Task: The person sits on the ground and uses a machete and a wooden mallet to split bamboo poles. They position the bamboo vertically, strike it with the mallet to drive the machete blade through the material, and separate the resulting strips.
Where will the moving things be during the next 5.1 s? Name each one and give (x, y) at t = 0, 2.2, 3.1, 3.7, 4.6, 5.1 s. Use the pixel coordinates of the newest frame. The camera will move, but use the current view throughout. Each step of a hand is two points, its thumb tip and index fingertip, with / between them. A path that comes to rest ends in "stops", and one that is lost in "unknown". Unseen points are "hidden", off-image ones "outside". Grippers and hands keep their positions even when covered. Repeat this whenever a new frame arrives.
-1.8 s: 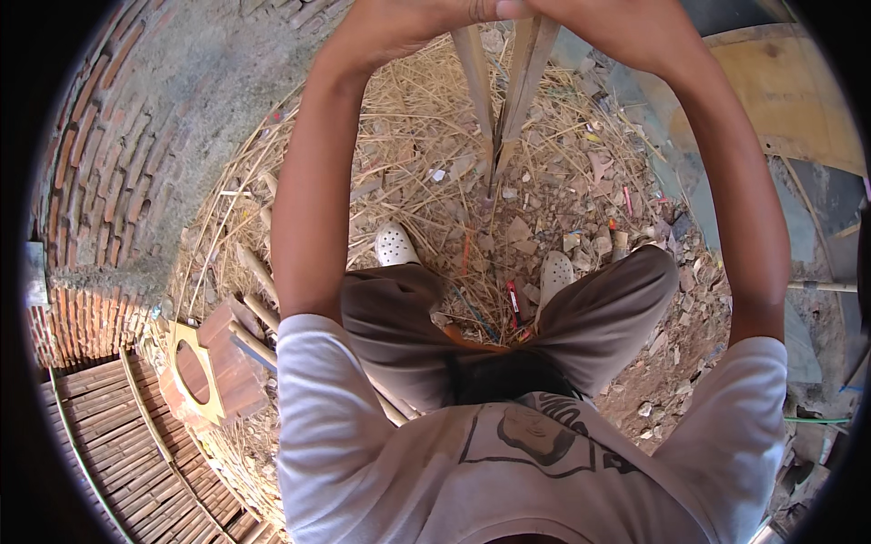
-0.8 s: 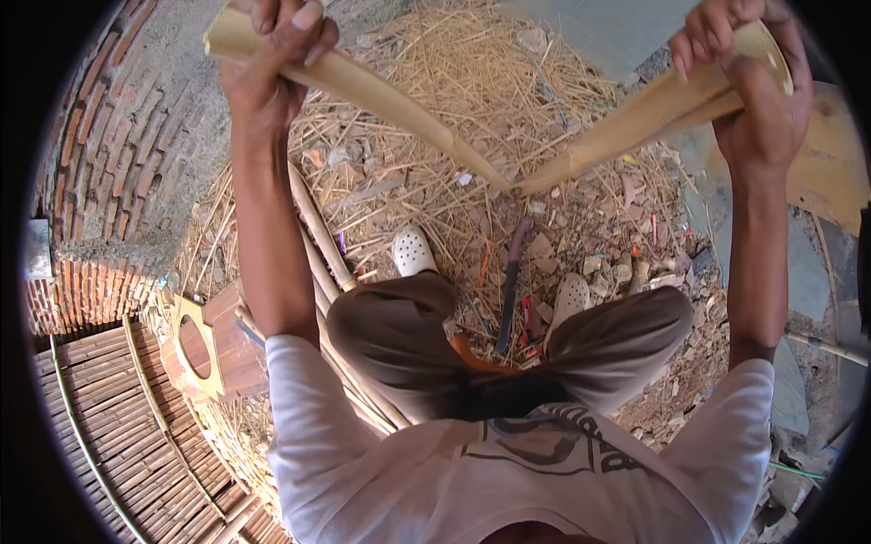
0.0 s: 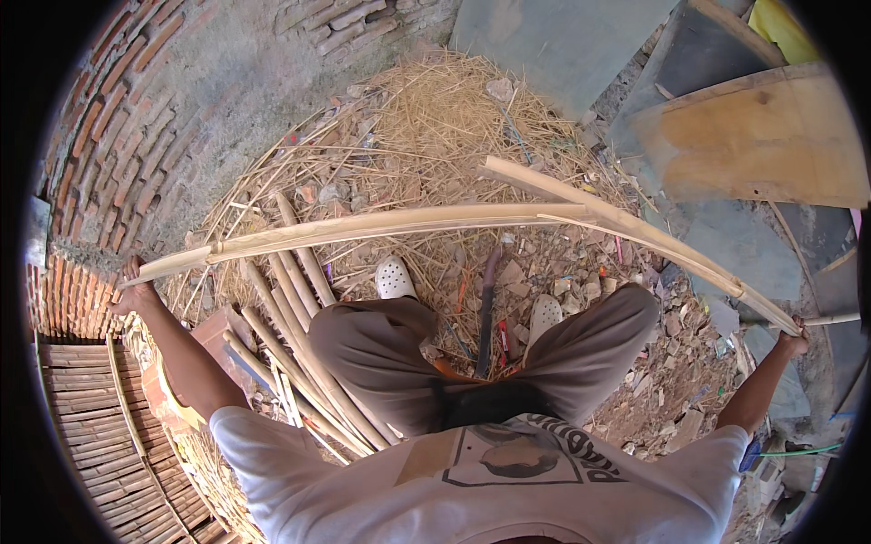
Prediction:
split bamboo half: (354, 227) (451, 138) (400, 169) (349, 177) (321, 176) (361, 129)
split bamboo half: (653, 238) hidden (612, 431) stops
machete with purple handle: (487, 306) (487, 306) (487, 306) (487, 306) (490, 316) (516, 336)
left hand: (109, 296)/(126, 274) (476, 29)/(416, 14) (386, 82)/(410, 53) (317, 126)/(319, 132) (306, 137)/(314, 154) (364, 110)/(375, 118)

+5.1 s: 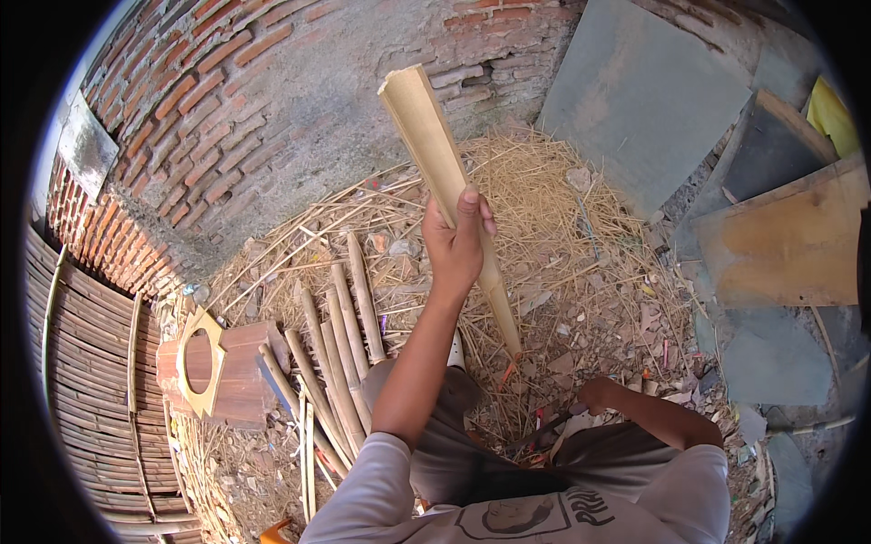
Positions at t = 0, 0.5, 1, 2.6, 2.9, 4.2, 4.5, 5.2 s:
split bamboo half: (459, 204) (609, 200) (628, 244) (718, 351) stops
machete with purple handle: (551, 424) (724, 394) (791, 364) (756, 353) (757, 361) (794, 348) (797, 365) (791, 355)
left hand: (470, 188)/(475, 197) (640, 210)/(632, 212) (658, 251)/(649, 250) (796, 206)/outside unknown
right hand: (595, 408)/(593, 402) (690, 465)/(696, 466) (696, 455)/(698, 450) (691, 445)/(693, 445) (691, 454)/(697, 452) (742, 443)/(740, 452) (743, 456)/(739, 465) (741, 454)/(738, 466)

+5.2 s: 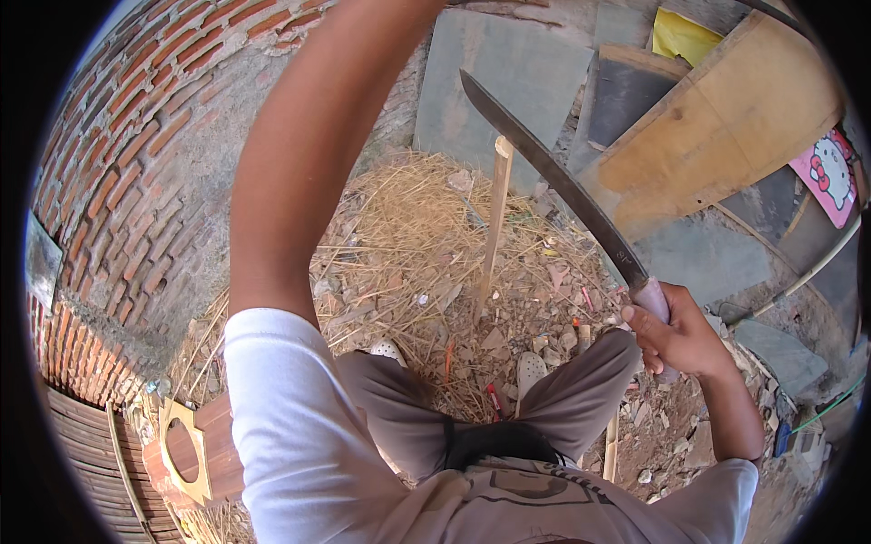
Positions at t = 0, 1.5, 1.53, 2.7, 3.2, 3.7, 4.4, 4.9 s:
split bamboo half: (495, 224) (495, 224) (495, 224) (495, 224) (518, 190) (509, 198) (528, 202) (539, 243)
machete with purple handle: (582, 207) (598, 203) (601, 203) (595, 209) (619, 194) (628, 222) (733, 222) (681, 270)
left hand: (663, 93)/(616, 31) (663, 81)/(628, 50) (683, 63)/(643, 31) outside (530, 228)/(518, 239) (500, 283)/(441, 246) (545, 240)/(531, 252) (523, 339)/(479, 299)
right hand: (625, 311)/(637, 325) (637, 304)/(646, 315) (636, 304)/(645, 317) (630, 305)/(641, 318) (646, 278)/(655, 291) (632, 290)/(645, 300) (727, 275)/(711, 283) (677, 340)/(679, 348)

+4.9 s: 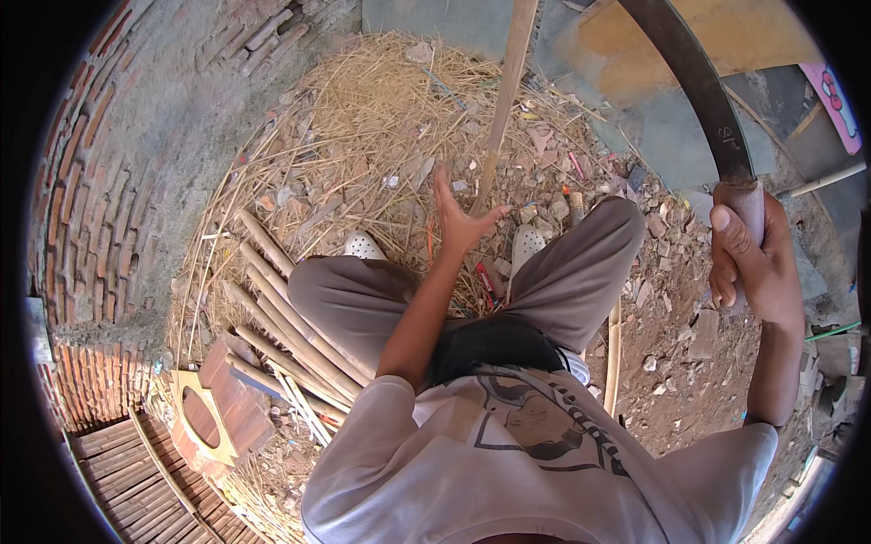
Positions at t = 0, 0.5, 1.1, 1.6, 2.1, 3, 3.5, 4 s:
split bamboo half: (506, 95) (480, 60) (458, 64) (425, 91) stops
machete with purple handle: (710, 109) (661, 51) (553, 133) (469, 105) (476, 71) (197, 81) (212, 108) (252, 54)
thick wooden stick mallet: (576, 208) (576, 208) (576, 208) (576, 208) (576, 208) (571, 296) (625, 220) (696, 66)
left hand: (503, 209)/(443, 169) (507, 147)/(493, 158) (473, 126)/(399, 95) (261, 201)/(318, 64) (382, 280)/(321, 190) (199, 302)/(180, 275) (199, 297)/(174, 283) (204, 249)/(175, 222)
right hand: (717, 208)/(713, 220) (719, 240)/(709, 225) (574, 308)/(547, 287) (422, 254)/(403, 238) (356, 231)/(320, 230) (563, 342)/(581, 331) (621, 282)/(630, 279) (725, 225)/(738, 200)

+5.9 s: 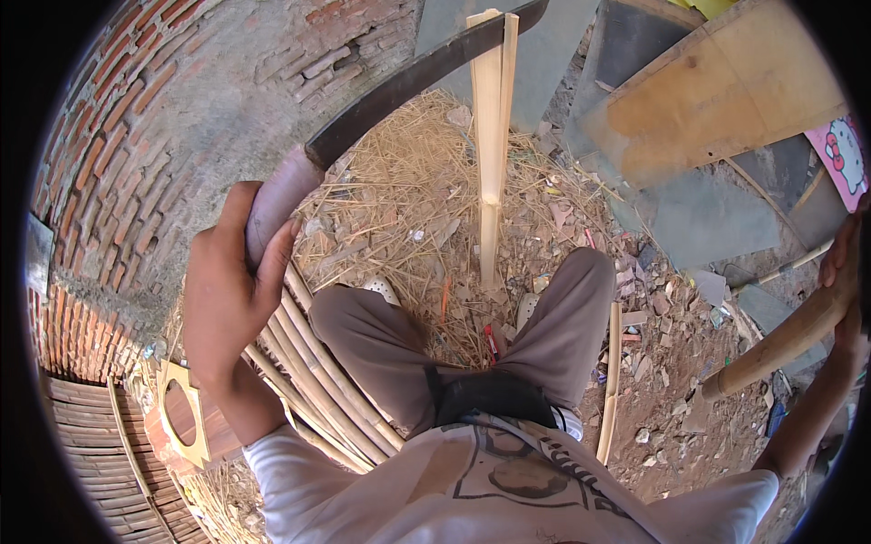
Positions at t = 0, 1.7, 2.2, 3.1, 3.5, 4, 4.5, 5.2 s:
machete with purple handle: (374, 109) (393, 165) (395, 175) (410, 195) (407, 205) (417, 215) (425, 225) (414, 223)
thick wooden stick mallet: (796, 333) (787, 361) (785, 219) (705, 225) (774, 368) (727, 244) (628, 279) (676, 242)
left hand: (291, 225)/(268, 198) (331, 243)/(314, 219) (335, 252)/(320, 235) (352, 267)/(338, 242) (351, 276)/(338, 255) (357, 281)/(346, 263) (365, 287)/(355, 270) (360, 289)/(349, 276)
right hand: (804, 226)/(799, 208) (856, 258)/(837, 216) (762, 278)/(768, 256) (672, 298)/(676, 284) (786, 287)/(773, 253) (710, 327)/(715, 300) (643, 370)/(645, 352) (676, 352)/(686, 324)

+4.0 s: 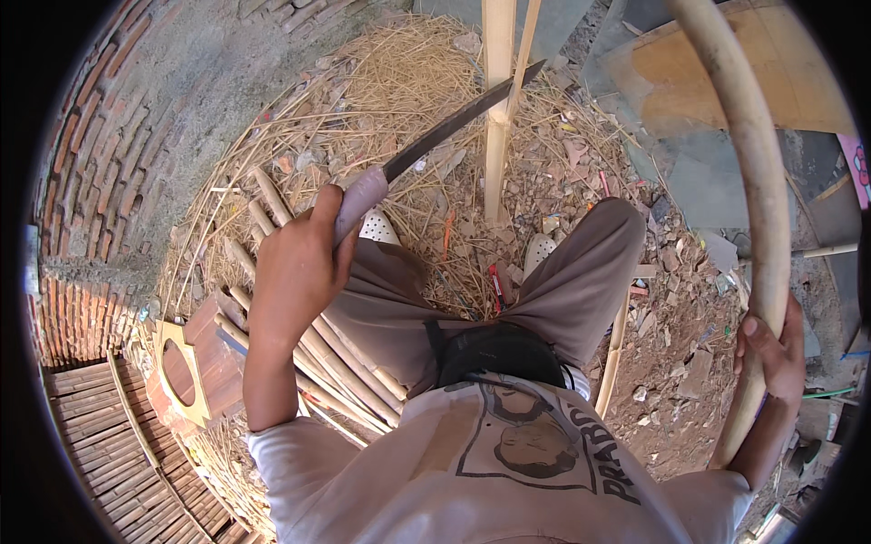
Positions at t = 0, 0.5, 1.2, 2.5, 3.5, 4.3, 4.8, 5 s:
machete with purple handle: (425, 144) (434, 157) (420, 155) (417, 172) (428, 197) (463, 196) (508, 197) (522, 201)
thick wooden stick mallet: (768, 224) (656, 236) (712, 207) (802, 328) (626, 264) (627, 325) hidden hidden
left hand: (349, 227)/(336, 206) (360, 233)/(348, 213) (354, 235)/(341, 220) (352, 251)/(343, 231) (359, 263)/(349, 239) (489, 271)/(445, 235) (546, 291)/(504, 237) (545, 304)/(522, 264)
right hand: (750, 317)/(755, 285) (670, 344)/(672, 323) (707, 332)/(716, 300) (783, 340)/(782, 295) (644, 353)/(648, 335) (588, 377)/(600, 383) (576, 251)/(576, 239) (507, 251)/(504, 255)

